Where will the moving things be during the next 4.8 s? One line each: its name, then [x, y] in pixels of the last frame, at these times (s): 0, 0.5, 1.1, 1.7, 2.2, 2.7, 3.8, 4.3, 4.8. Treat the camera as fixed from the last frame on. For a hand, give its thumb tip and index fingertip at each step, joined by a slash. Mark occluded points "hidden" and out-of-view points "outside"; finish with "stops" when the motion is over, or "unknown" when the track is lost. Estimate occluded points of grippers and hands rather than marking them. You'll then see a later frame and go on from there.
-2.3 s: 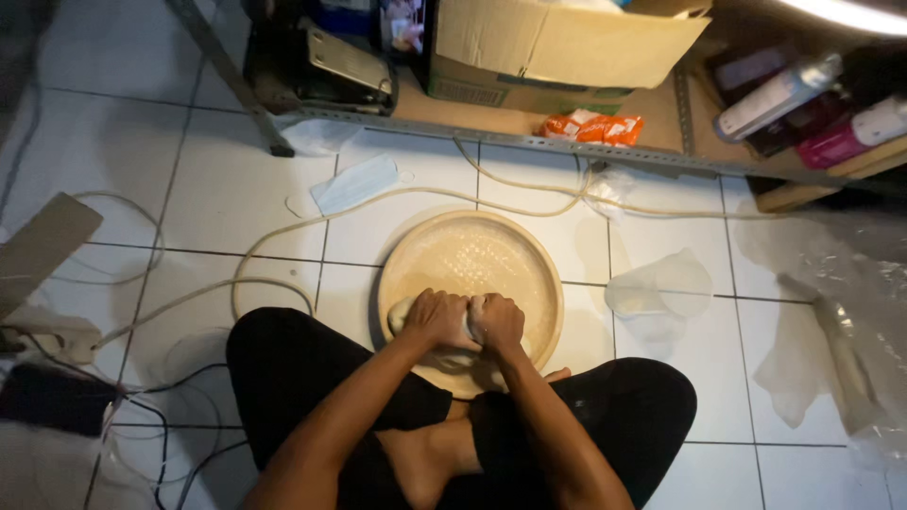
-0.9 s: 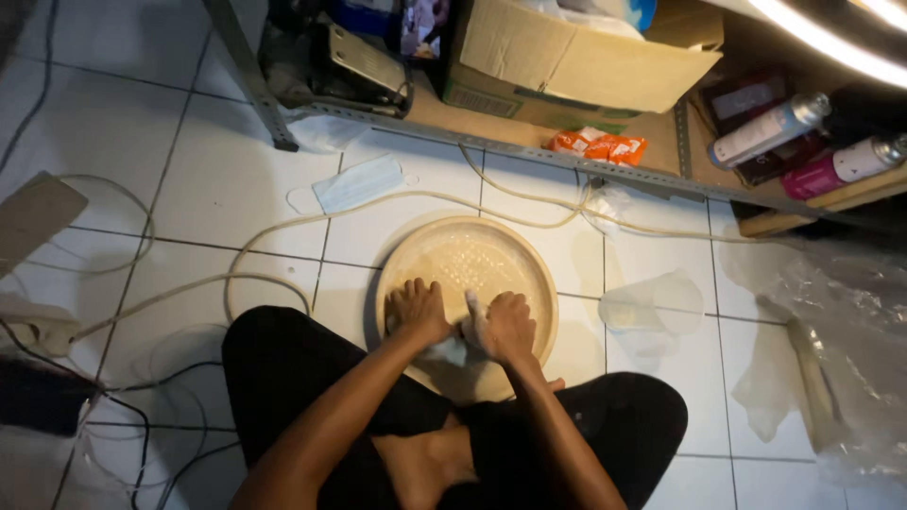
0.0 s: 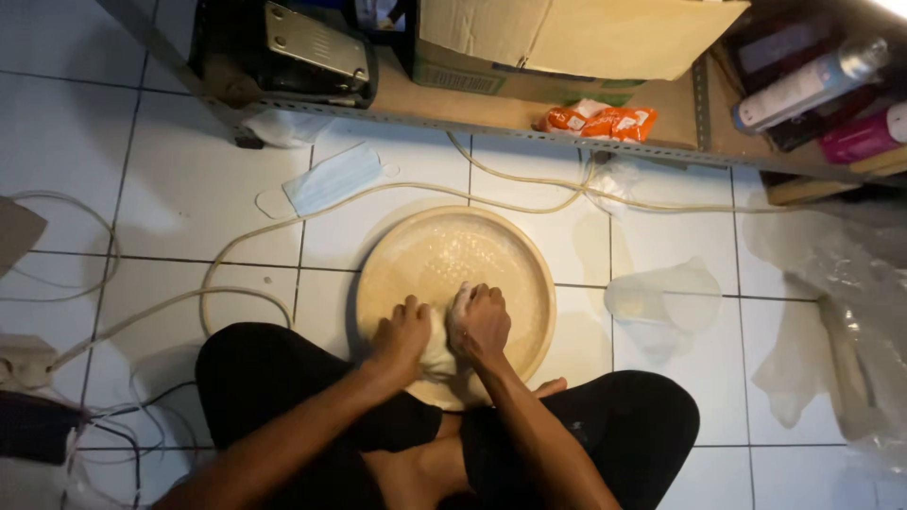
lump of pale dough: [439, 351] [456, 346] [452, 336] [452, 345] [478, 357] [476, 366] [466, 355] [459, 327] [457, 359]
left hand: [404, 359]/[421, 317] [478, 319]/[452, 308] [484, 284]/[462, 269] [487, 281]/[471, 266] [496, 382]/[478, 342] [482, 400]/[465, 349] [469, 362]/[463, 309] [489, 339]/[470, 287] [477, 366]/[464, 320]
right hand: [465, 294]/[473, 300] [472, 299]/[479, 301] [484, 284]/[471, 288] [496, 291]/[501, 288] [495, 311]/[499, 308] [498, 316]/[500, 314] [464, 308]/[472, 328] [473, 257]/[482, 290] [480, 304]/[485, 304]

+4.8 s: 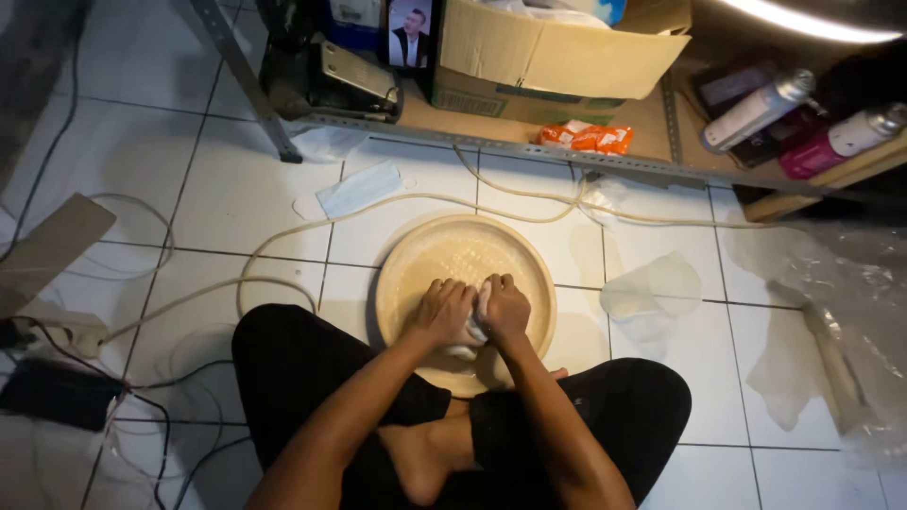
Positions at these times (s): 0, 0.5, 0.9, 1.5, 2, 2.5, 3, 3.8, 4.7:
lump of pale dough: [465, 334] [460, 349] [469, 363] [461, 340] [460, 344] [475, 359] [459, 351] [489, 328] [470, 313]
left hand: [484, 341]/[472, 298] [471, 344]/[477, 306] [464, 355]/[471, 317] [482, 328]/[466, 302] [480, 322]/[469, 301] [465, 373]/[466, 332] [460, 284]/[446, 303] [478, 279]/[473, 293] [489, 252]/[479, 269]
right hand: [486, 284]/[490, 286] [478, 323]/[488, 318] [469, 332]/[471, 314] [472, 286]/[474, 309] [483, 285]/[483, 303] [472, 330]/[472, 325] [483, 361]/[481, 335] [492, 275]/[505, 284] [506, 257]/[492, 274]

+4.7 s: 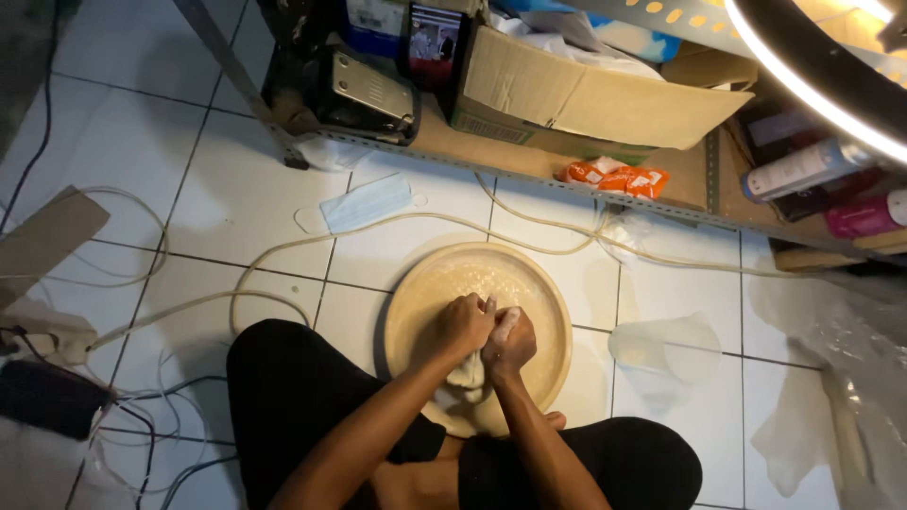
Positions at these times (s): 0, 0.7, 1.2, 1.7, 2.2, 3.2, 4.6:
lump of pale dough: [469, 364] [458, 381] [451, 394] [455, 392] [454, 389] [491, 387] [462, 381]
left hand: [495, 300]/[483, 314] [477, 330]/[475, 323] [478, 344]/[464, 347] [479, 335]/[461, 346] [475, 326]/[463, 332] [491, 394]/[495, 377] [489, 381]/[474, 335]
right hand: [514, 309]/[496, 322] [478, 320]/[479, 311] [471, 352]/[469, 347] [484, 328]/[476, 350] [484, 328]/[480, 346] [508, 302]/[486, 320] [491, 323]/[492, 342]

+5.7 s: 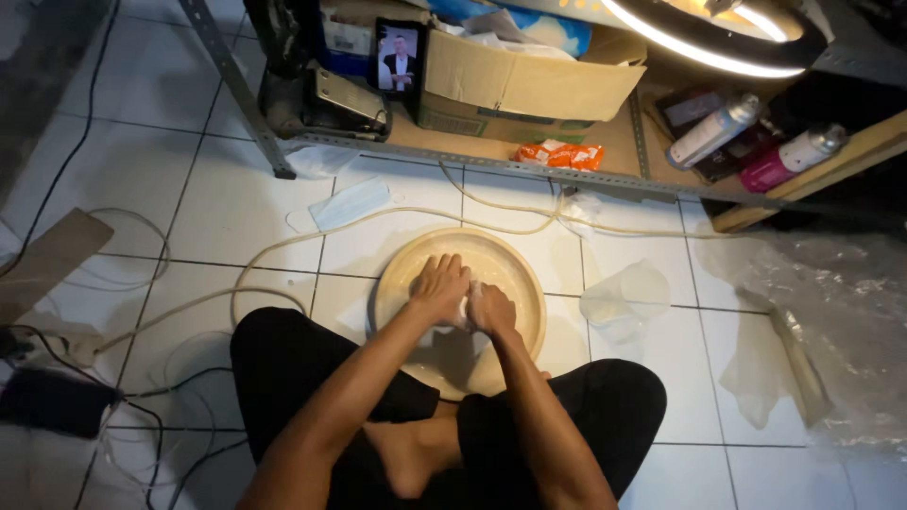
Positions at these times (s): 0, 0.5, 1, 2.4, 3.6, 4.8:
lump of pale dough: [462, 310] [454, 307] [452, 304] [447, 338] [446, 332] [452, 338]
left hand: [460, 317]/[461, 279] [469, 318]/[466, 290] [477, 301]/[464, 271] [448, 350]/[457, 310] [464, 350]/[451, 306] [478, 352]/[457, 321]
right hand: [469, 294]/[476, 289] [477, 287]/[472, 297] [477, 264]/[478, 283] [460, 311]/[459, 310] [459, 297]/[460, 299] [469, 317]/[474, 329]

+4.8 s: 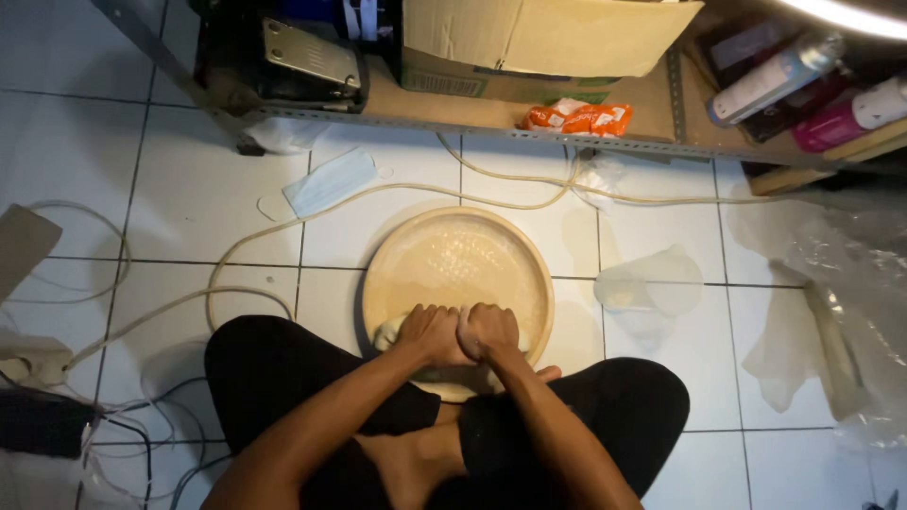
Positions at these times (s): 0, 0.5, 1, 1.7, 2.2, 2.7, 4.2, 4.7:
lump of pale dough: [451, 343] [452, 342] [465, 342] [443, 341] [435, 338] [448, 331] [457, 331] [465, 362]
left hand: [480, 364]/[455, 325] [489, 358]/[451, 325] [454, 368]/[458, 317] [449, 326]/[441, 301] [401, 354]/[403, 316] [437, 317]/[433, 313] [469, 293]/[464, 282] [475, 376]/[459, 338]
right hand: [469, 318]/[475, 328] [465, 307]/[476, 314] [495, 361]/[508, 313] [460, 350]/[471, 332] [432, 292]/[450, 300] [462, 289]/[473, 289] [463, 295]/[471, 284] [472, 308]/[463, 314]

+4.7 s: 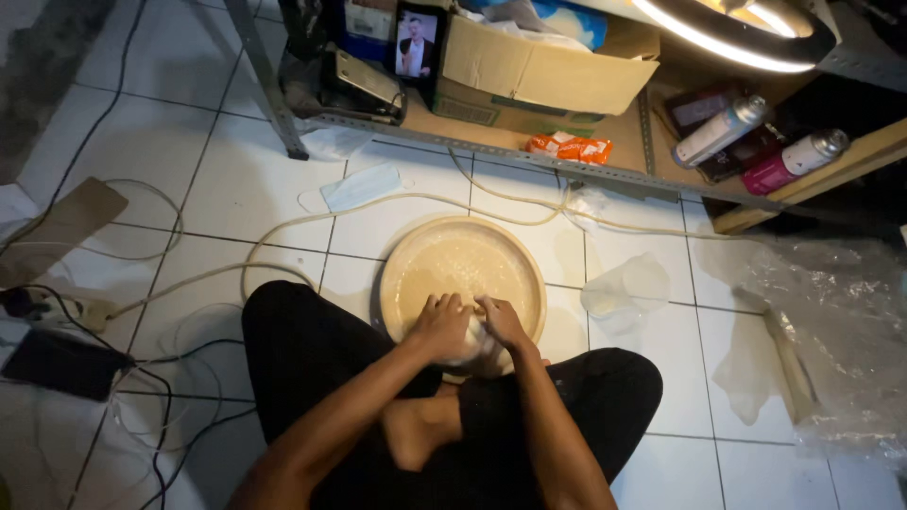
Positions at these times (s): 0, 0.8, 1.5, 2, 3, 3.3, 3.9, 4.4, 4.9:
lump of pale dough: [471, 339] [469, 331] [462, 289] [459, 295] [467, 321] [467, 304] [463, 305] [466, 338] [466, 349]
left hand: [480, 344]/[467, 313] [462, 329]/[472, 297] [486, 295]/[469, 258] [481, 294]/[472, 259] [471, 333]/[462, 295] [485, 318]/[467, 276] [484, 305]/[469, 273] [453, 333]/[458, 307] [463, 357]/[464, 323]
right hand: [478, 294]/[468, 304] [483, 286]/[482, 295] [476, 238]/[478, 262] [485, 248]/[488, 261] [469, 300]/[473, 296] [473, 271]/[478, 288] [483, 262]/[485, 280] [472, 304]/[483, 295] [466, 325]/[473, 323]

